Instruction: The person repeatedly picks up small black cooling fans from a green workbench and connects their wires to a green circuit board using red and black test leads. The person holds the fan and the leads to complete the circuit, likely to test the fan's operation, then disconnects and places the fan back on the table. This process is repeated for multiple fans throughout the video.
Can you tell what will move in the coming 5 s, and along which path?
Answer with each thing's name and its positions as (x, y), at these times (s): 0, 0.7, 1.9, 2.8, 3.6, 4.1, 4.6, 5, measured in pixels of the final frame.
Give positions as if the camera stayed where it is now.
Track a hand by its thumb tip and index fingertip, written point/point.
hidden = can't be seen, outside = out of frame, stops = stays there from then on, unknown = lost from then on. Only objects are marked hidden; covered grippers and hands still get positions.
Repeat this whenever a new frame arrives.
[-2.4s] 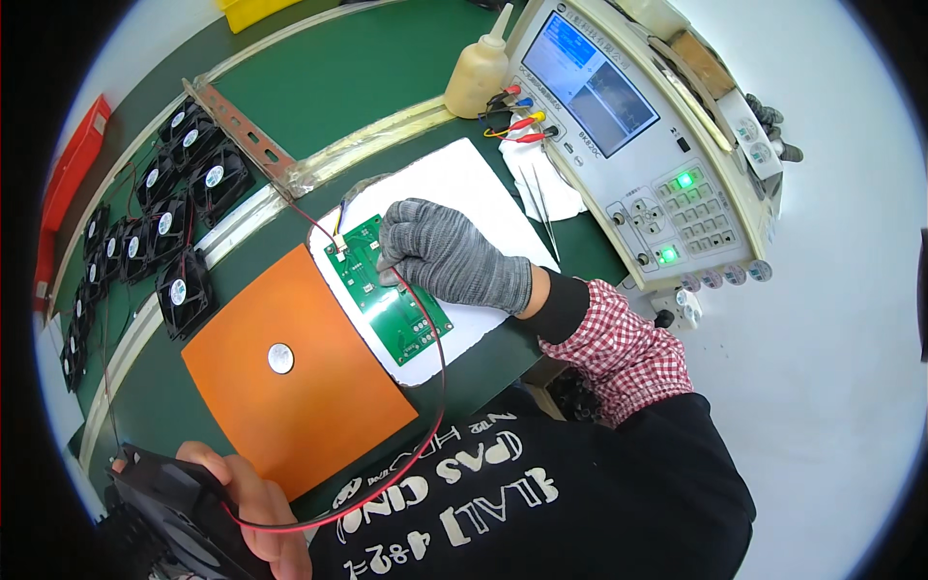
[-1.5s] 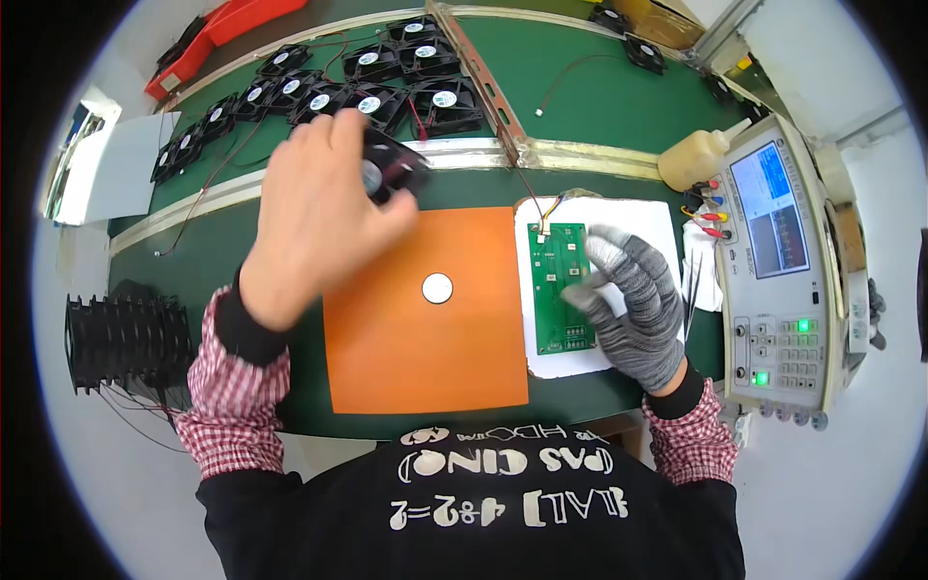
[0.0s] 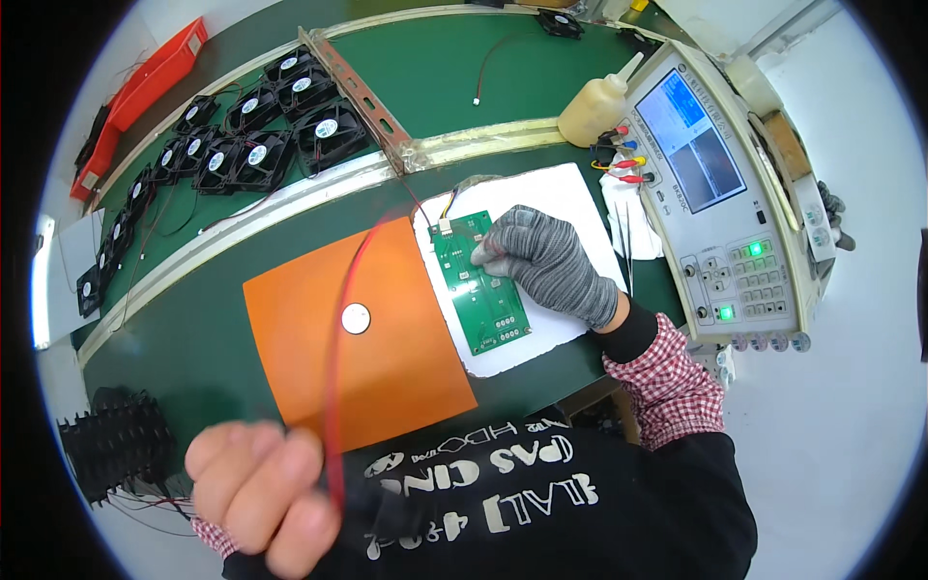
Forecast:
small black cooling fan: (370, 515) (449, 205) (572, 81) stops
small black cooling fan: (331, 135) hidden (357, 311) (224, 440) (437, 25) stops
left hand: (366, 488)/(308, 424) (401, 240)/(365, 126) (376, 338)/(344, 273) (276, 474)/(346, 435) (288, 192)/(260, 122) (179, 453)/(63, 296) unknown
right hand: (490, 273)/(484, 262) (490, 271)/(486, 261) (495, 259)/(479, 244) (497, 266)/(487, 254) (488, 265)/(483, 243) (495, 250)/(490, 234) (511, 228)/(507, 220) (510, 229)/(506, 221)

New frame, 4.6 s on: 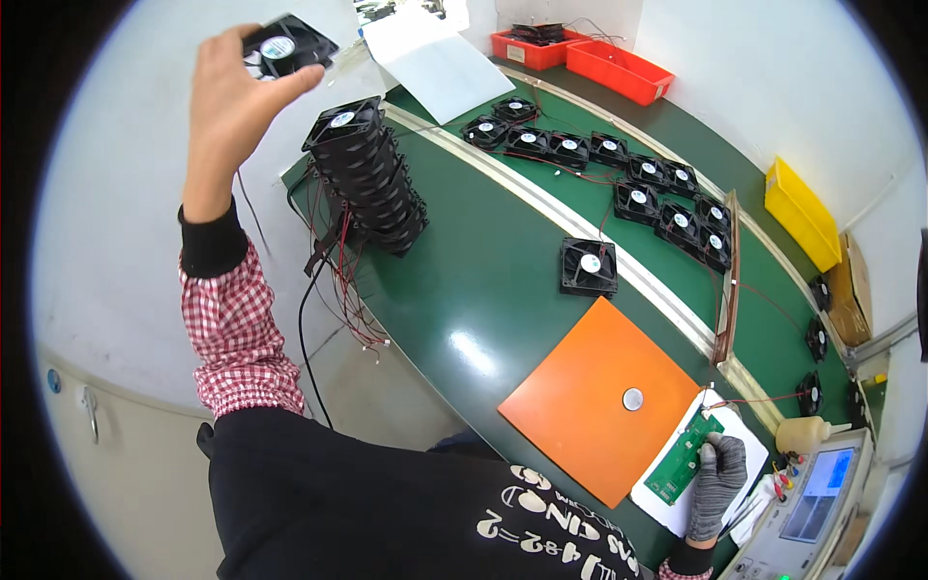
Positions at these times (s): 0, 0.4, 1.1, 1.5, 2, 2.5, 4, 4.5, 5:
small black cooling fan: (286, 51) (335, 102) (435, 137) stops
small black cooling fan: (589, 265) (589, 265) (589, 265) (623, 262) (623, 250) (677, 249) (705, 457) (811, 378) (811, 378)
small black cooling fan: (713, 246) (713, 246) (713, 246) (713, 246) (713, 246) (713, 246) (713, 246) (704, 247) (666, 176)
left hand: (312, 66)/(260, 27) (327, 119)/(332, 80) (619, 245)/(626, 223) (611, 265)/(645, 244) (612, 278)/(641, 229) (656, 280)/(704, 222) (668, 479)/(725, 412) (700, 262)/(698, 253) (679, 183)/(679, 166)
right hand: (705, 449)/(709, 444) (704, 450)/(708, 444) (705, 466)/(718, 453) (737, 433)/(740, 418) (751, 388)/(765, 350) (729, 463)/(730, 448) (684, 454)/(695, 449) (719, 450)/(743, 435) (687, 475)/(693, 461)

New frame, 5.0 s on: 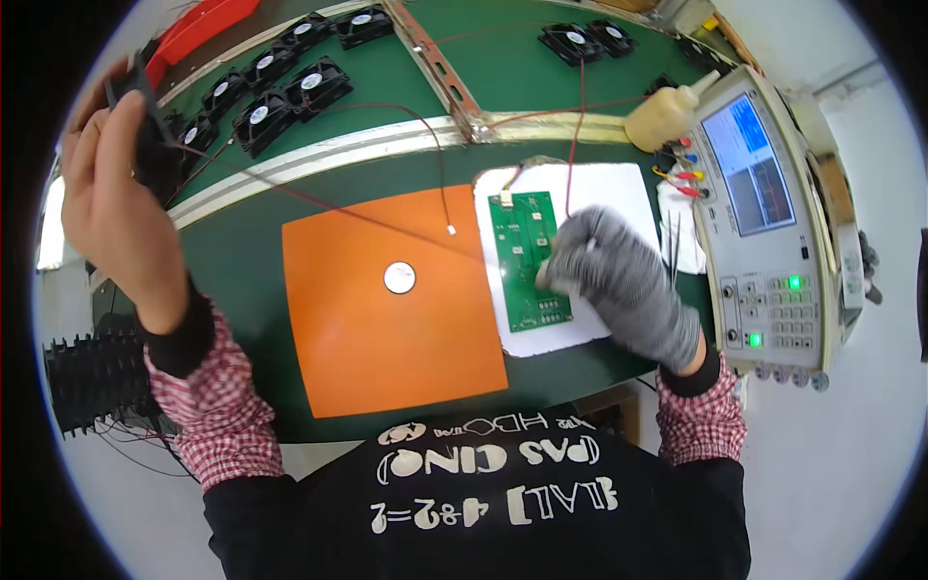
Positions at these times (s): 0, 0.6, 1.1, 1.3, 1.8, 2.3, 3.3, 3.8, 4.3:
small black cooling fan: (145, 123) (426, 283) (271, 426) (354, 409) (536, 27) stops
small black cooling fan: (318, 87) (318, 87) (318, 87) (318, 87) (389, 70) (186, 77) (431, 291) (531, 251) (522, 28)
small black cooling fan: (264, 120) (264, 120) (264, 120) (264, 120) (264, 120) (264, 120) (264, 120) (264, 120) (495, 239)
left hand: (144, 118)/(141, 102) (428, 334)/(426, 223) (377, 470)/(463, 380) (377, 450)/(366, 327) (404, 83)/(380, 32) (224, 86)/(171, 60) (431, 330)/(430, 253) (505, 274)/(514, 131) (488, 275)/(535, 221)
right hand: (553, 288)/(542, 269) (543, 253)/(549, 239) (536, 257)/(543, 239) (535, 258)/(544, 242) (574, 216)/(578, 207) (553, 286)/(541, 264) (550, 248)/(543, 233) (556, 248)/(551, 236) (559, 238)/(580, 178)

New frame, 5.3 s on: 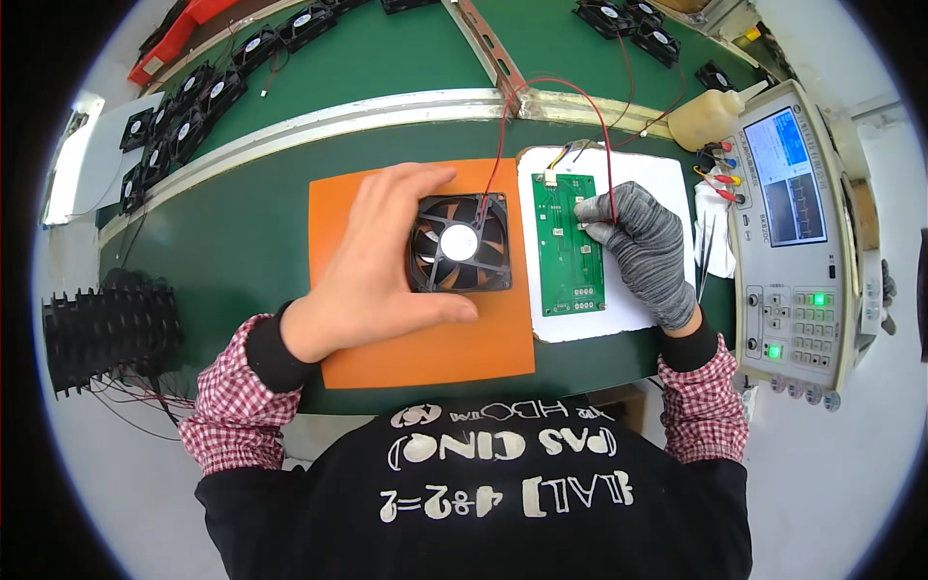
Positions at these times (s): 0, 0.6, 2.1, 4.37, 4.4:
small black cooling fan: (460, 244) (308, 333) (650, 6) stops
small black cooling fan: outside outside (329, 116) outside outside
left hand: (465, 304)/(449, 175) (387, 387)/(398, 266) (317, 152)/(366, 103) (558, 47)/(538, 61) (551, 58)/(536, 63)
right hand: (591, 229)/(584, 210) (581, 233)/(580, 221) (616, 227)/(609, 214) (585, 77)/(589, 71) (568, 18)/(570, 16)

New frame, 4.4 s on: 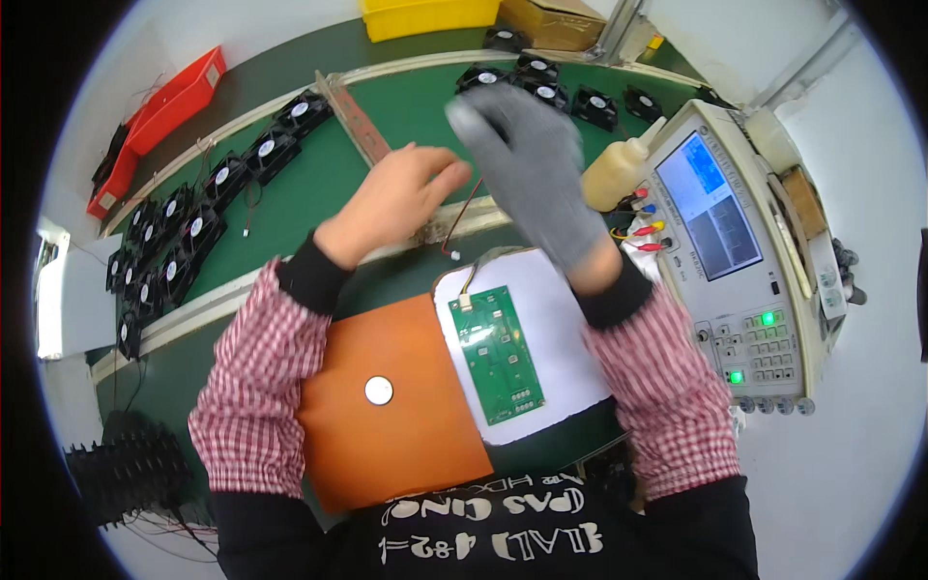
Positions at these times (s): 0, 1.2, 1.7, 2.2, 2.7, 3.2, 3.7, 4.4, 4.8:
small black cooling fan: (302, 113) (341, 117) (214, 345) (417, 394) (431, 553) (358, 570) (544, 150) stops
small black cooling fan: hidden hidden (312, 264) (312, 264) (312, 264) (312, 264) (309, 263) (186, 342) (391, 412)
left hand: (464, 169)/(457, 172) (361, 142)/(335, 96) (257, 359)/(202, 299) (444, 449)/(414, 336) (427, 559)/(412, 491) (348, 511)/(293, 483) (336, 272)/(302, 198) (207, 309)/(164, 281) (406, 437)/(384, 355)
right hand: (467, 131)/(472, 124) (469, 156)/(456, 122) (542, 321)/(529, 307) (518, 336)/(525, 323) (515, 348)/(521, 333) (507, 352)/(518, 336) (525, 326)/(533, 294) (531, 325)/(521, 312) (519, 340)/(512, 327)

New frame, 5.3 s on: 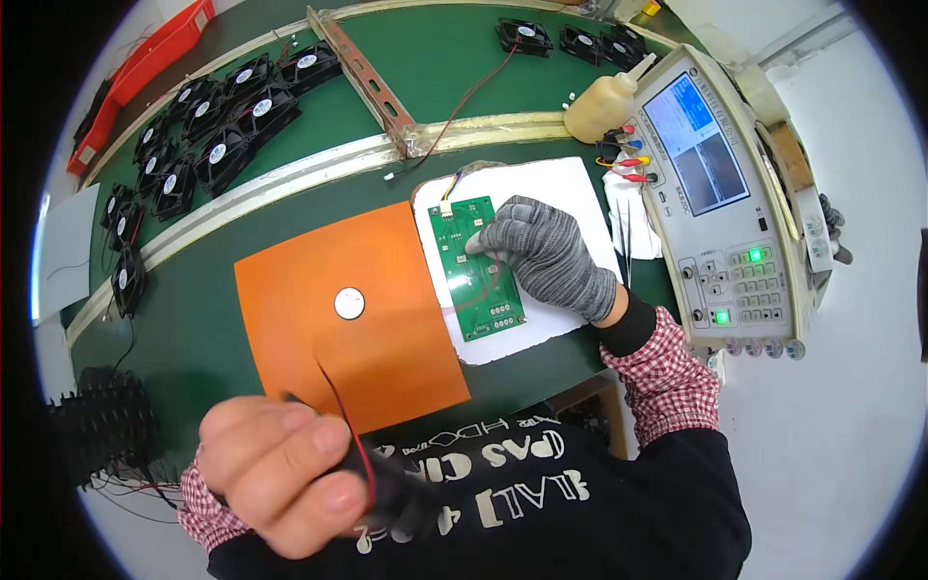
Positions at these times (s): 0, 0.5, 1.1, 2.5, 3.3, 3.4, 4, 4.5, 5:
small black cooling fan: (380, 493) (282, 458) (505, 12) stops
small black cooling fan: (267, 112) (267, 112) (304, 125) (367, 366) (440, 45) (471, 23) stops
small black cooling fan: (222, 158) (222, 158) (222, 158) (222, 158) (222, 158) (307, 127) (214, 277) (363, 319) (392, 369)
left hand: (366, 478)/(368, 387) (339, 454)/(251, 353) (330, 162)/(307, 91) (380, 392)/(346, 336) (367, 151)/(341, 52) (336, 158)/(315, 81) (220, 311)/(244, 260) (336, 334)/(313, 256) (393, 407)/(376, 374)
right hand: (494, 256)/(477, 250) (487, 256)/(478, 247) (509, 238)/(516, 199) (489, 264)/(486, 247) (492, 247)/(496, 232) (498, 241)/(504, 213) (510, 249)/(488, 236) (492, 260)/(489, 253) (486, 270)/(482, 257)

